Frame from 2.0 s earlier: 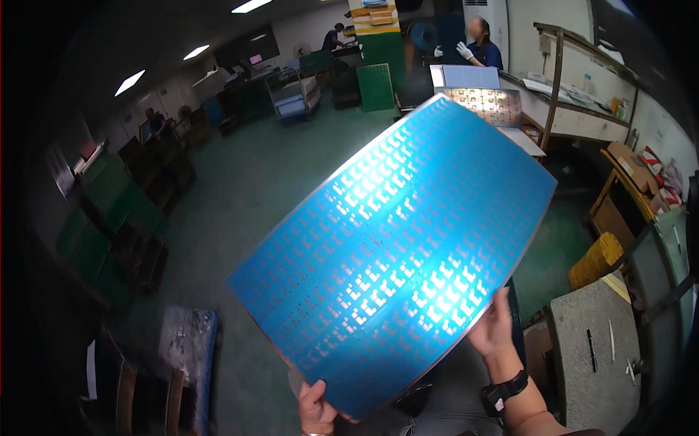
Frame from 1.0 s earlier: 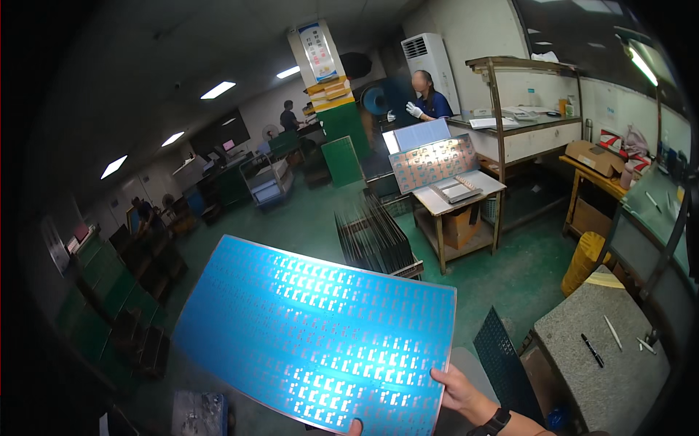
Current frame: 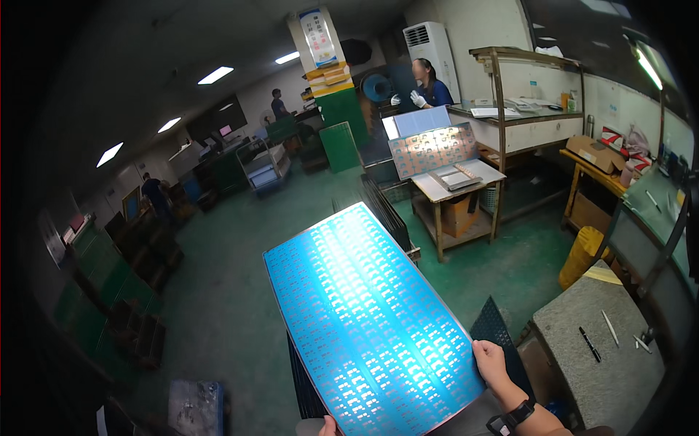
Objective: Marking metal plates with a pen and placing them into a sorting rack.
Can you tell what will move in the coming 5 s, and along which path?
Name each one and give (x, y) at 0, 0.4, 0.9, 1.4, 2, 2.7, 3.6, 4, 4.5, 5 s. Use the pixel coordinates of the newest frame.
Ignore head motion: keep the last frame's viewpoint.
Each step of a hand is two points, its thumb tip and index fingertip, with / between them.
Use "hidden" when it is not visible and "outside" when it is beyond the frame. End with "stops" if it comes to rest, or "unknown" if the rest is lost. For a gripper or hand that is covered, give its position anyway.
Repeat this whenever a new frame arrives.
blue patterned metal plate: (369, 322) (367, 327) (379, 348) (386, 349) (407, 319) (365, 313) (369, 336) (369, 339) hidden hidden
blue patterned metal plate: hidden hidden hidden hidden hidden hidden hidden (341, 349) (322, 351) (360, 354)
left hand: (328, 416)/(344, 412) (308, 412)/(324, 408) (296, 409)/(325, 403) (297, 409)/(323, 405) (347, 393)/(354, 390) (353, 395)/(359, 393) (384, 389)/(378, 386) (379, 390)/(377, 392) (284, 406)/(291, 401) (313, 424)/(319, 411)
right hand: (474, 343)/(470, 353) (466, 346)/(463, 352) (473, 339)/(459, 342) (471, 337)/(454, 340) (462, 336)/(458, 329) (392, 359)/(393, 345) (384, 382)/(379, 369) (412, 392)/(403, 385) (416, 370)/(409, 363) (454, 342)/(443, 325)

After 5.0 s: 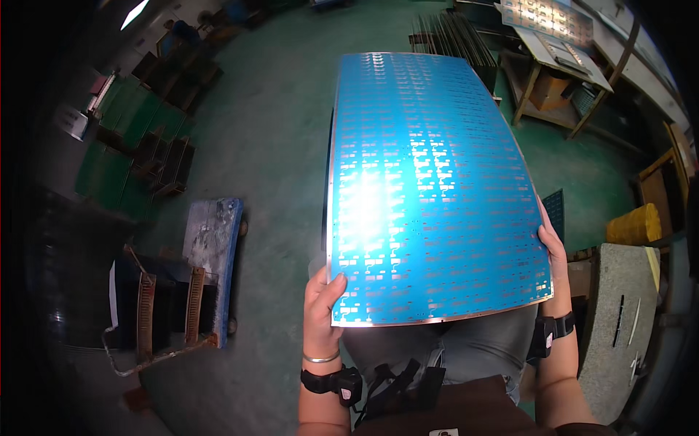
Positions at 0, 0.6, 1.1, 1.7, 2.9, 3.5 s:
blue patterned metal plate: (431, 187) (458, 199) (464, 198) (459, 165) (448, 197) (440, 206)
left hand: (339, 277)/(351, 257) (338, 283)/(352, 269) (309, 271)/(337, 261) (366, 276)/(362, 246) (265, 292)/(279, 280) (256, 295)/(273, 284)
right hand: (542, 225)/(530, 195) (551, 246)/(536, 218) (541, 247)/(525, 218) (555, 229)/(544, 203) (604, 242)/(596, 225) (586, 251)/(582, 238)

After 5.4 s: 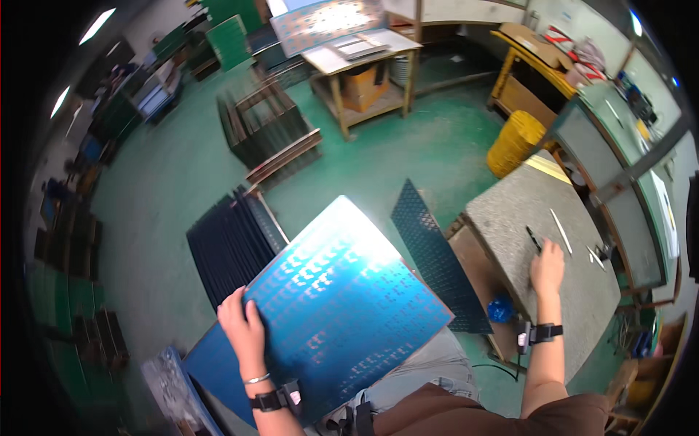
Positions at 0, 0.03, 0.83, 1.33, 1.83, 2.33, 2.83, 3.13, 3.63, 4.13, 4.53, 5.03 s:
blue patterned metal plate: (322, 316) (325, 317) (325, 334) stops
black marker pen: (535, 241) (537, 243) (336, 295) (365, 229) (357, 228) (358, 227) (357, 221) (355, 215) (344, 211) (343, 211) (345, 209) (337, 300)
left hand: (248, 307)/(241, 293) (254, 304)/(246, 290) (338, 328)/(339, 329) (323, 332)/(336, 345) (322, 334)/(335, 342) (324, 335)/(336, 342) (325, 335)/(336, 342) (324, 334)/(335, 341) (324, 334)/(336, 342) (324, 334)/(337, 343) (327, 332)/(339, 340) (334, 345)/(342, 336)
right hand: (533, 254)/(538, 237) (539, 258)/(543, 244) (327, 307)/(331, 309) (361, 236)/(368, 234) (354, 236)/(362, 234) (356, 235)/(363, 233) (356, 226)/(363, 226) (355, 222)/(361, 220) (346, 219)/(352, 217) (346, 219)/(351, 216) (352, 216)/(357, 215) (343, 310)/(344, 312)

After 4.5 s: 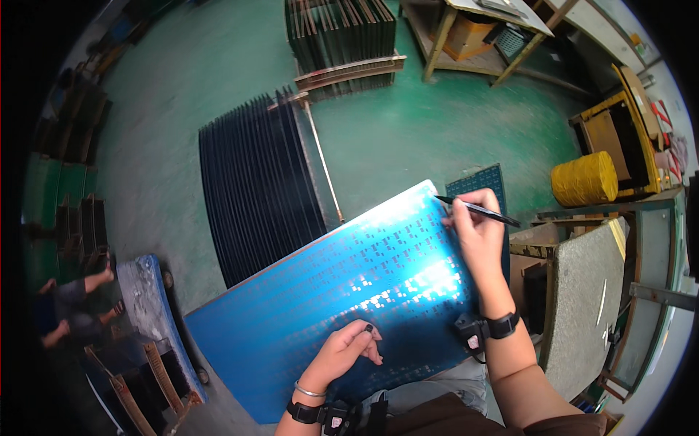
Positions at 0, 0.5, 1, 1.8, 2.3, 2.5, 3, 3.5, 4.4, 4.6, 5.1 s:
blue patterned metal plate: (347, 305) (347, 305) (347, 305) (347, 305) (347, 290) (346, 283) (347, 266) (339, 259) (294, 275) (252, 220) (276, 200)
black marker pen: (476, 210) (436, 345) (416, 360) (425, 352) (590, 285) (580, 290) (584, 323) stops
left hand: (369, 331)/(376, 339) (380, 356)/(390, 345) (384, 373)/(389, 355) (343, 363)/(352, 326) (211, 365)/(208, 358) (216, 360)/(222, 363) (213, 347)/(217, 345) (196, 362)/(197, 351) (178, 402)/(165, 374) (204, 422)/(195, 379) (240, 398)/(230, 358)
right hand: (456, 203)/(460, 204) (424, 341)/(422, 339) (400, 370)/(401, 362) (420, 337)/(415, 337) (586, 287)/(593, 274) (577, 298)/(586, 284) (487, 259)/(490, 239) (474, 243)/(467, 233) (534, 273)/(506, 259) (491, 304)/(464, 270) (566, 272)/(531, 231)

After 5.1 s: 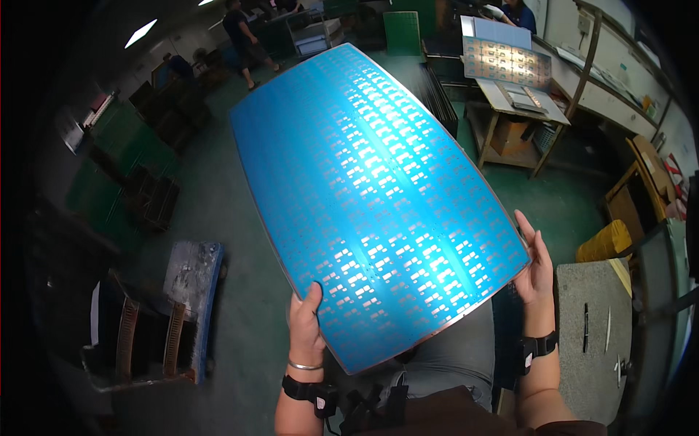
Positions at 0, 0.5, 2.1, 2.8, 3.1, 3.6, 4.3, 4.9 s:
blue patterned metal plate: (371, 207) (384, 220) (433, 182) (429, 212) (428, 208) (427, 214) (441, 227) (413, 253)
left hand: (316, 283)/(319, 265) (307, 289)/(309, 270) (293, 290)/(312, 276) (264, 316)/(280, 306) (259, 321)/(275, 310) (266, 324)/(280, 315) (276, 324)/(281, 316) (297, 299)/(305, 284)
right hand: (536, 230)/(513, 214) (518, 250)/(506, 228) (523, 234)/(517, 211) (559, 258)/(558, 232) (550, 266)/(549, 233) (550, 271)/(548, 240) (545, 269)/(544, 239) (551, 247)/(541, 234)

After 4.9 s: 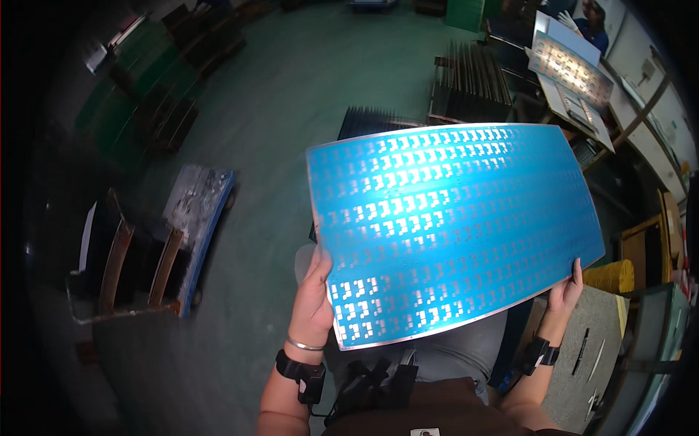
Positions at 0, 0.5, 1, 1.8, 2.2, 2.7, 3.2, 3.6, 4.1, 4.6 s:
blue patterned metal plate: (459, 227) (461, 233) (449, 218) (473, 259) (475, 254) (459, 231) (470, 218) (468, 213) (529, 153) (440, 145)
left hand: (324, 250)/(335, 234) (351, 243)/(365, 224) (313, 253)/(322, 231) (339, 260)/(345, 247) (341, 249)/(351, 229) (328, 237)/(343, 219) (339, 264)/(345, 235) (335, 249)/(343, 229) (421, 259)/(434, 259) (374, 265)/(379, 262)
right hand: (579, 262)/(574, 247) (572, 266)/(567, 254) (606, 276)/(601, 263) (604, 266)/(599, 250) (586, 322)/(581, 305) (594, 259)/(586, 243) (576, 260)/(565, 246) (585, 259)/(574, 242) (557, 230)/(560, 215) (448, 205)/(460, 191)

